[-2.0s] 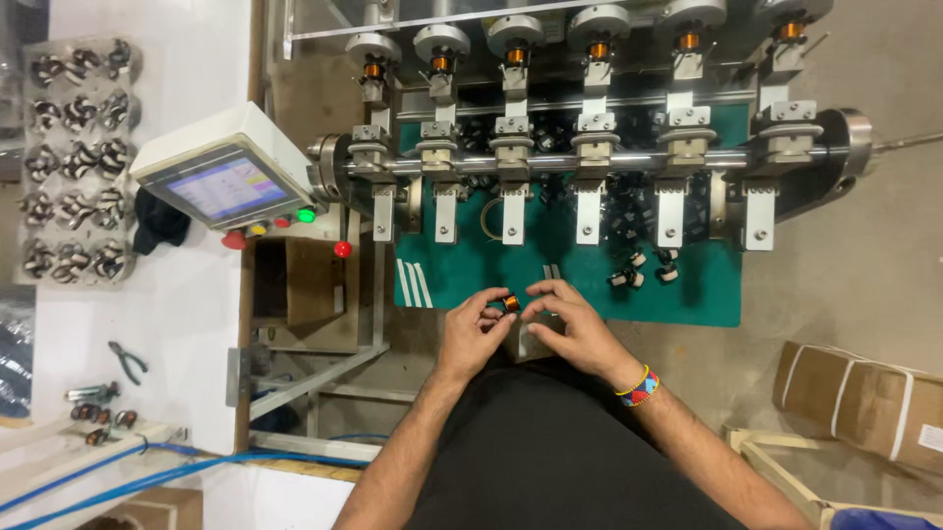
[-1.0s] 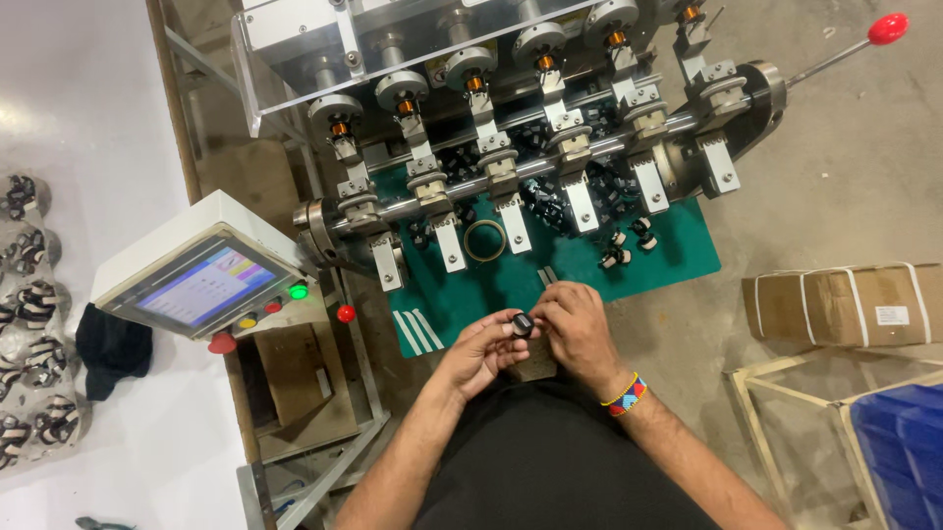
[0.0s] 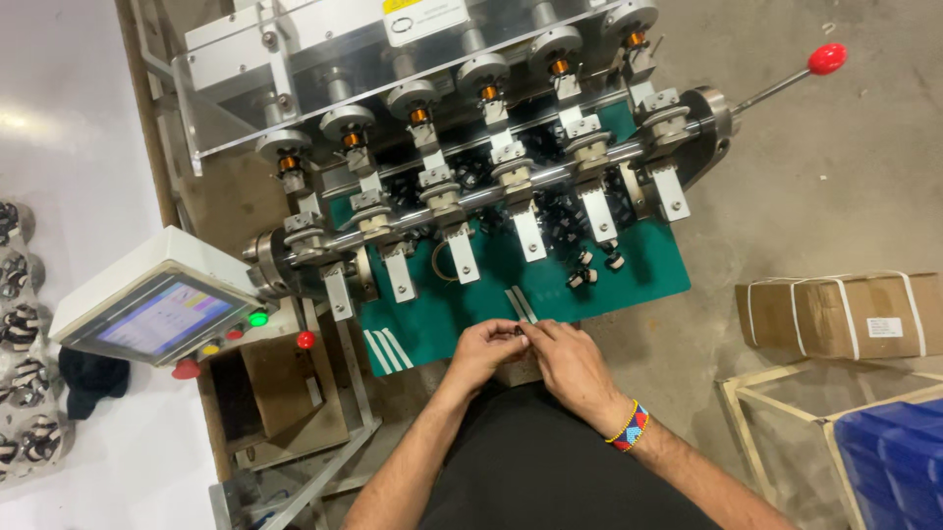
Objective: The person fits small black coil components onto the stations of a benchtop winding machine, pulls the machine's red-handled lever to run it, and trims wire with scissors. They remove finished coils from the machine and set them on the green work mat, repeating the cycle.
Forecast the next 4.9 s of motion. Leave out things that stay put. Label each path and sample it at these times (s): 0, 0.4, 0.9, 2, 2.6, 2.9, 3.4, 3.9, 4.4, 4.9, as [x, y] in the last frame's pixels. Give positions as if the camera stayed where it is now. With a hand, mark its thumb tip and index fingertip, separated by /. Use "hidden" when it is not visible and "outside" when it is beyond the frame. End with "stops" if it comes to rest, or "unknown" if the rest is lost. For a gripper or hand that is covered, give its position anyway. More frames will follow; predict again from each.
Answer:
small copper coil on black bobbin: [519, 331] [625, 295] [623, 277] stops
black bobbin: hidden hidden hidden hidden hidden [583, 293] [673, 247] stops
black bobbin: hidden hidden hidden hidden hidden hidden hidden hidden [624, 287] [607, 262]
left hand: [524, 338]/[525, 328] [567, 281]/[532, 233] [544, 253]/[512, 216] [519, 285]/[539, 281] [518, 322]/[532, 330] [544, 304]/[562, 312] [555, 308]/[558, 304] [582, 310]/[573, 294] [591, 313]/[605, 277] [578, 299]/[564, 288]
right hand: [533, 351]/[524, 326] [618, 296]/[627, 286] [650, 353]/[652, 341] [569, 314]/[569, 304] [535, 313]/[534, 311] [578, 305]/[579, 289] [659, 248]/[643, 255] [653, 251]/[637, 254] [599, 301]/[583, 302] [598, 270]/[588, 274]

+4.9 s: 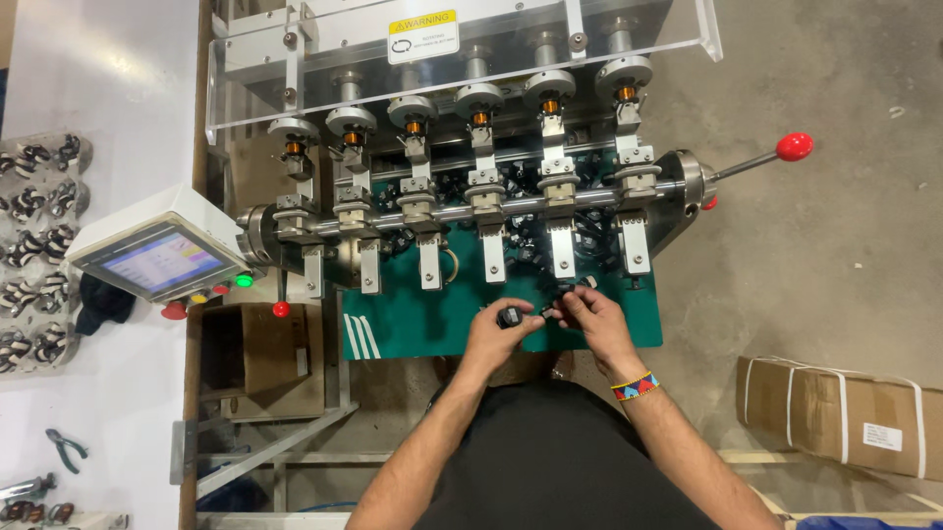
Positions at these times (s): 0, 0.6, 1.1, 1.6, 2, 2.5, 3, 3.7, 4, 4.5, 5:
black bobbin: hidden [498, 321] [496, 308] [493, 294] stops
black bobbin: hidden hidden hidden hidden [433, 340] [435, 301] stops
black bobbin: hidden hidden hidden hidden hidden hidden hidden [360, 348] [379, 310] stops
black bobbin: hidden hidden hidden hidden hidden hidden hidden [358, 359] [361, 345] [352, 340] [341, 311]
left hand: [540, 320]/[532, 306] [512, 332]/[509, 313] [486, 325]/[475, 302] [449, 321]/[464, 337] [441, 324]/[452, 340] [420, 337]/[430, 320] [407, 344]/[420, 345] [392, 332]/[394, 355] [375, 327]/[392, 328] [363, 326]/[377, 321] [325, 328]/[353, 335]
right hand: [568, 296]/[559, 298] [577, 284]/[557, 293] [511, 307]/[502, 308] [494, 308]/[486, 302] [451, 346]/[460, 326] [458, 300]/[456, 295] [483, 271]/[502, 249] [393, 356]/[397, 339] [411, 316]/[416, 306] [366, 345]/[374, 326] [355, 308]/[355, 310]

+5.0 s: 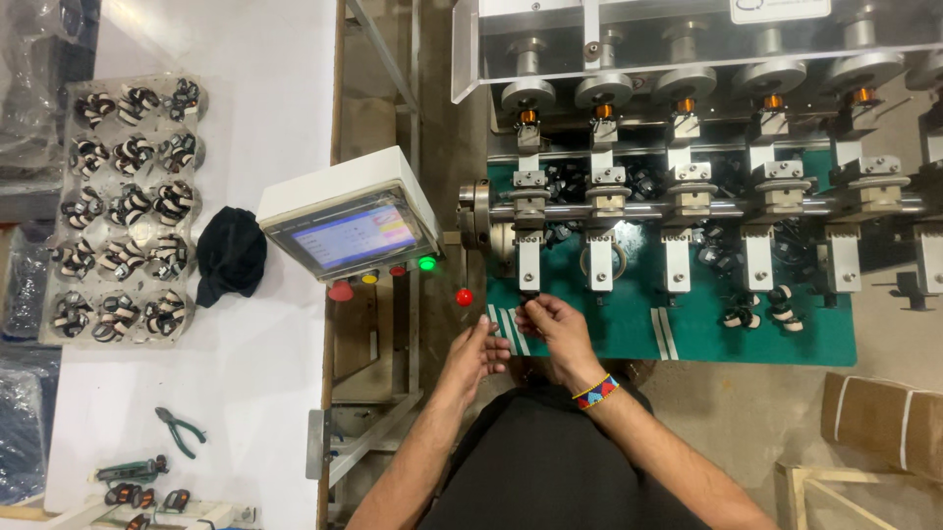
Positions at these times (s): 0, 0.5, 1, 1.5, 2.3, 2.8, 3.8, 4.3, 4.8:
black bobbin: [529, 300] [505, 125] stops
short lever with red knob: [464, 296] [468, 274] [460, 278] [466, 282] [459, 296] stops
six-station shaft with red-handled lever: [734, 206] [734, 206] [705, 226] [687, 239] [696, 220] [702, 206] stops
bunch of taped black coils: [756, 312] [756, 312] [756, 312] [756, 312] [756, 312] [768, 320] [737, 323] [738, 323] [747, 308]
left hand: [482, 316]/[498, 324] [467, 262]/[475, 275] [448, 266]/[467, 278] [448, 258]/[467, 276] [397, 261]/[415, 258] [550, 394]/[549, 417] [528, 404]/[529, 422] [537, 387]/[532, 413] [537, 394]/[535, 410]
right hand: [531, 297]/[522, 298] [730, 275]/[727, 242] unknown

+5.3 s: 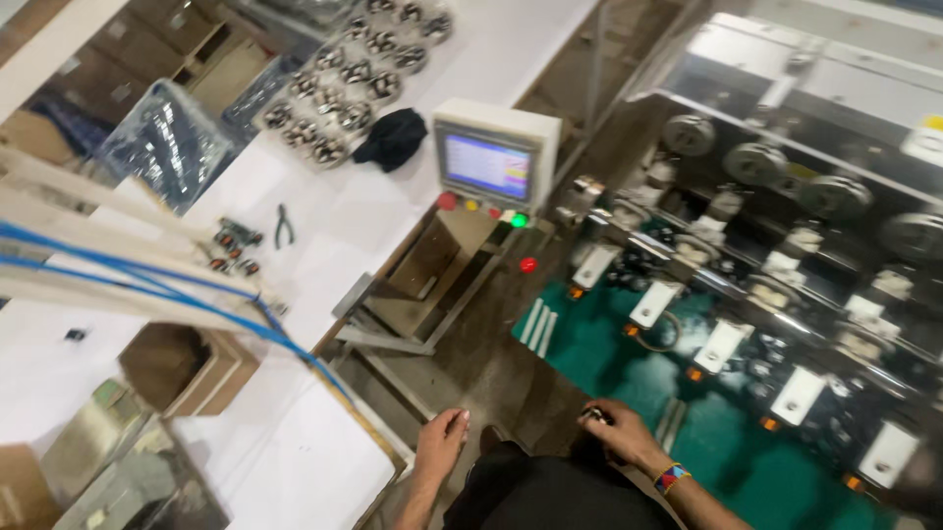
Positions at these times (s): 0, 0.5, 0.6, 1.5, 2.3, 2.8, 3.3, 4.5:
roll of white tape: [659, 331] [659, 331] [659, 331] [659, 331] [606, 440] [632, 470] [619, 455] [599, 464]
bunch of taped black coils: [597, 418] [337, 478] [283, 491] hidden hidden hidden hidden hidden
left hand: [467, 408]/[469, 411] [315, 471]/[339, 466] [302, 478]/[328, 470] [532, 449]/[535, 444] [602, 444]/[602, 421] [662, 419]/[669, 404] [654, 423]/[670, 390] [665, 419]/[681, 398]
right hand: [578, 417]/[580, 408] [326, 517]/[295, 496] [299, 508]/[265, 487] [649, 404]/[660, 387] [606, 448]/[611, 450] [664, 454]/[635, 457] [633, 435]/[628, 440] [615, 442]/[600, 457]

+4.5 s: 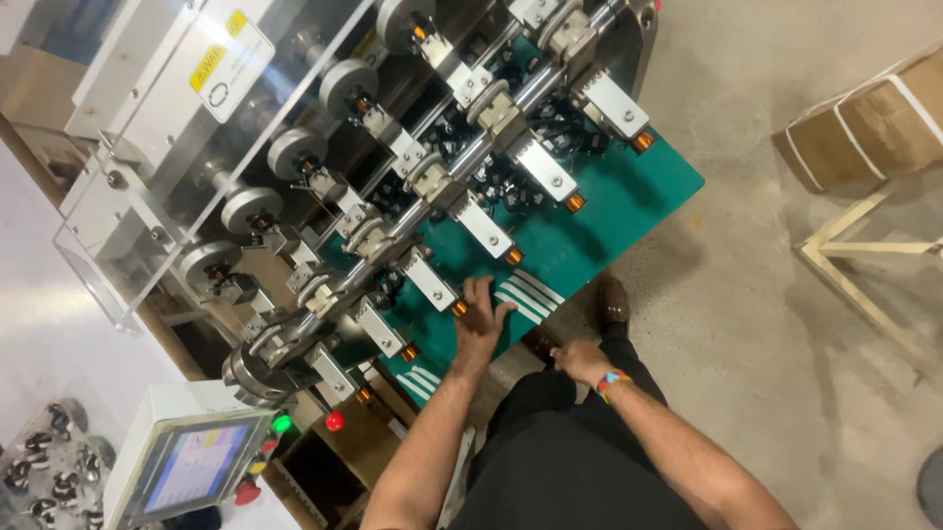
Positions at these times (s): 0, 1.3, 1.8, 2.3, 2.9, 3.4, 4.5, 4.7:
roll of white tape: [560, 355] [541, 348] [537, 373] [542, 369] [522, 383] [531, 360] [524, 363] [513, 375]
left hand: [515, 297]/[495, 278] [496, 301]/[485, 301] [482, 309]/[474, 309] [510, 338]/[494, 334] [522, 379]/[502, 370] [487, 324]/[462, 304] [473, 323]/[463, 316] [494, 362]/[474, 344]
right hand: [537, 342]/[551, 355] [520, 322]/[523, 345] [520, 373]/[525, 384] [516, 363]/[519, 365] [493, 389]/[501, 378] [507, 359]/[521, 360] [499, 350]/[513, 366] [483, 382]/[494, 375]

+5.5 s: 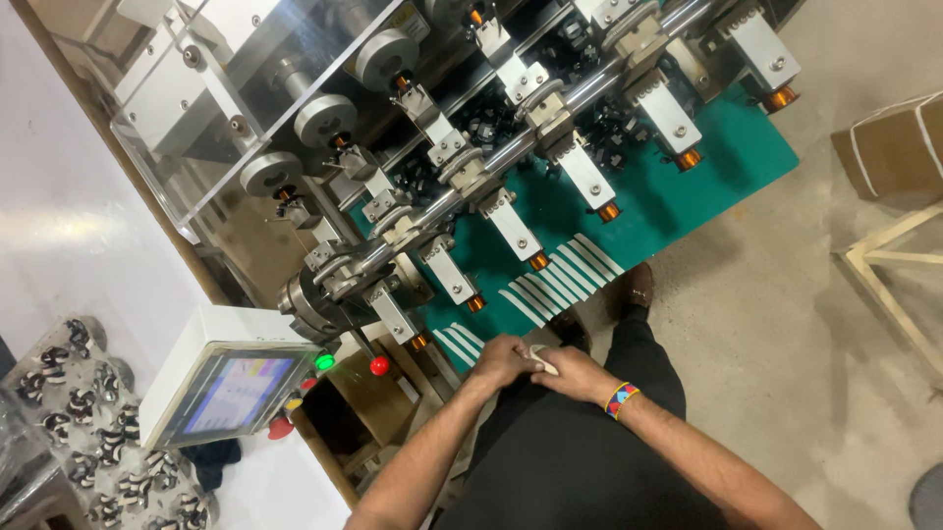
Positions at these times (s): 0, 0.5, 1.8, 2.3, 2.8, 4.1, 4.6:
roll of white tape: [542, 361] [551, 342] [531, 370] [539, 359] [523, 364] [508, 376] [513, 359]
left hand: [541, 358]/[522, 345] [512, 311]/[489, 291] [520, 358]/[502, 342] [487, 304]/[472, 287] [493, 326]/[477, 315] [511, 370]/[490, 354] [465, 311]/[458, 298]
right hand: [518, 370]/[528, 357] [529, 337]/[544, 349] [511, 379]/[512, 369] [511, 343]/[524, 357] [500, 354]/[506, 371] [485, 392]/[483, 368] [491, 347]/[508, 357]

